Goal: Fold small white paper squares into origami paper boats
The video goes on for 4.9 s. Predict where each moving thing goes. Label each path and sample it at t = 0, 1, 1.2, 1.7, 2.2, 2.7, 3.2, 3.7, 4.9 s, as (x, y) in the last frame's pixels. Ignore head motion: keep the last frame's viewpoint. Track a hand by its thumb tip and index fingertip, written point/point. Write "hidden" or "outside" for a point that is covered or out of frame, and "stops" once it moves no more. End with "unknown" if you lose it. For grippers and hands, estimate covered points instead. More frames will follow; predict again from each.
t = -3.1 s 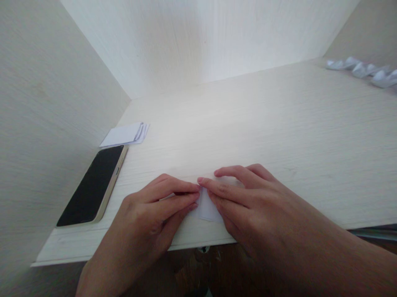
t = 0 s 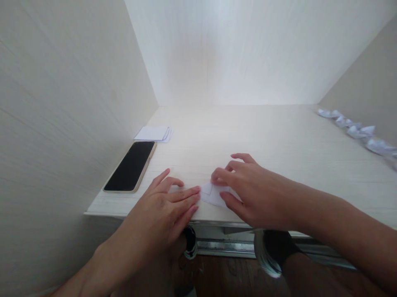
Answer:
small folded white paper: (215, 196) (216, 188) (216, 188) (214, 189) (216, 191) (216, 191) (218, 192) (218, 194) (225, 191)
left hand: (193, 203)/(206, 196) (214, 204)/(220, 196) (215, 203)/(220, 196) (215, 201)/(220, 194) (213, 202)/(219, 193) (209, 201)/(219, 194) (214, 201)/(223, 189) (216, 202)/(222, 188) (220, 191)/(217, 193)
right hand: (221, 188)/(219, 191) (217, 179)/(214, 174) (218, 174)/(215, 177) (226, 187)/(214, 183) (229, 196)/(215, 189) (230, 195)/(216, 190) (230, 194)/(218, 195) (226, 201)/(214, 193) (246, 211)/(232, 189)

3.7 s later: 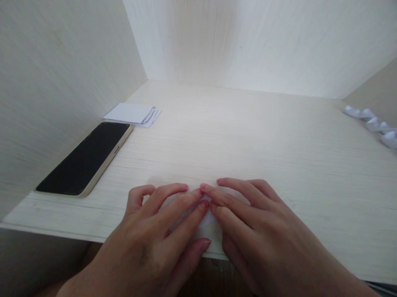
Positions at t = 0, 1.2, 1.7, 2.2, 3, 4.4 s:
small folded white paper: (207, 212) (217, 209) (208, 215) (215, 226) (219, 230) (240, 176)
left hand: (201, 226)/(213, 205) (210, 210)/(205, 208) (208, 209)/(199, 193) (215, 218)/(206, 202) (219, 223)/(208, 208) (258, 196)/(263, 191)
right hand: (216, 225)/(201, 209) (244, 244)/(227, 206) (244, 248)/(225, 211) (244, 252)/(226, 213) (244, 251)/(225, 214) unknown

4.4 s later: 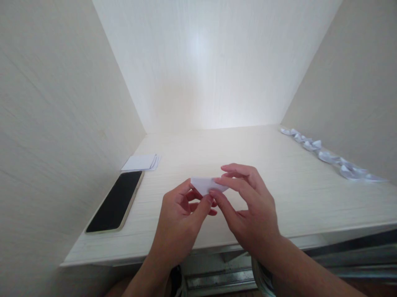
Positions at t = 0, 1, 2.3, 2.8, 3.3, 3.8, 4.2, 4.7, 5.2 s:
small folded white paper: (207, 186) (195, 196) (208, 205) (207, 207) (202, 206) (205, 200) (204, 201) (203, 202) (200, 204)
left hand: (216, 193)/(218, 190) (206, 203)/(206, 201) (212, 209)/(213, 208) (208, 204)/(207, 213) (199, 201)/(199, 210) (171, 190)/(174, 199) (198, 208)/(199, 208) (202, 210)/(201, 202) (197, 208)/(202, 202)
right hand: (217, 189)/(213, 184) (205, 199)/(198, 200) (207, 205)/(212, 193) (204, 208)/(210, 202) (207, 205)/(215, 199) (212, 197)/(227, 199) (212, 199)/(213, 202) (209, 204)/(208, 200) (207, 206)/(202, 202)

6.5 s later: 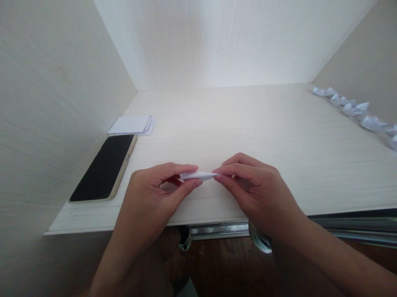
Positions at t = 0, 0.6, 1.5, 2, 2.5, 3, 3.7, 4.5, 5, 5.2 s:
small folded white paper: (202, 176) (200, 166) (202, 170) (208, 183) (212, 204) (217, 202) (210, 184) (207, 192) stops
left hand: (201, 179)/(199, 169) (189, 168)/(183, 164) (196, 176)/(197, 165) (204, 191)/(210, 174) (198, 199)/(217, 194) (192, 188)/(203, 187) (203, 185)/(204, 178) (210, 188)/(213, 194) (209, 189)/(206, 183) (206, 186)/(206, 187)
right hand: (218, 174)/(210, 178) (226, 167)/(215, 168) (224, 168)/(216, 174) (219, 177)/(218, 191) (218, 195)/(228, 206) (222, 197)/(233, 209) (222, 184)/(219, 198) (221, 195)/(212, 201) (216, 184)/(217, 206) (213, 184)/(217, 208)

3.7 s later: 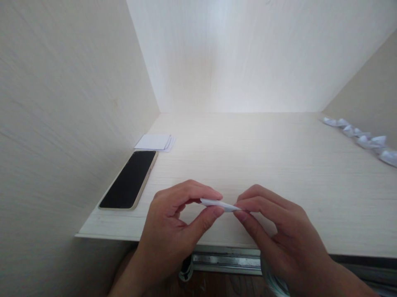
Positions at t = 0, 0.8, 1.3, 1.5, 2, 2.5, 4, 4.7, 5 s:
small folded white paper: (226, 207) (224, 215) (223, 213) (222, 215) (223, 211) (221, 212) (235, 200) (247, 232) (238, 212)
left hand: (220, 207)/(222, 201) (226, 212)/(229, 217) (224, 212)/(222, 206) (222, 209)/(222, 209) (226, 209)/(224, 211) (226, 206)/(223, 211) (189, 176)/(190, 182) (243, 221)/(233, 218) (239, 212)/(227, 211)
right hand: (237, 208)/(234, 222) (236, 219)/(229, 225) (231, 208)/(231, 230) (229, 207)/(232, 232) (227, 211)/(220, 219) (229, 211)/(222, 218) (240, 197)/(243, 221) (235, 222)/(235, 243) (239, 198)/(220, 218)

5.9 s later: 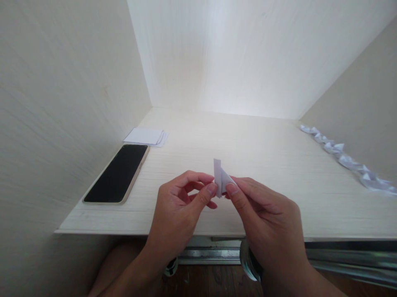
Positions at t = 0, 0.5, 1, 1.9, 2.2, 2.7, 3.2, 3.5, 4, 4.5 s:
small folded white paper: (223, 180) (220, 182) (221, 181) (227, 175) (227, 173) (226, 173) (228, 174) (228, 176) (223, 186) (223, 190)
left hand: (221, 182)/(219, 183) (214, 181)/(212, 181) (216, 183)/(215, 182) (221, 188)/(226, 176) (222, 188)/(225, 175) (221, 187)/(228, 177) (221, 187)/(230, 180) (222, 188)/(228, 179) (220, 187)/(218, 196) (223, 192)/(225, 199)
right hand: (225, 185)/(212, 183) (222, 188)/(207, 194) (224, 188)/(210, 191) (230, 182)/(216, 179) (230, 180)/(216, 178) (229, 179)/(215, 178) (231, 182)/(216, 179) (231, 183)/(218, 181) (227, 191)/(213, 192) (230, 193)/(211, 194)

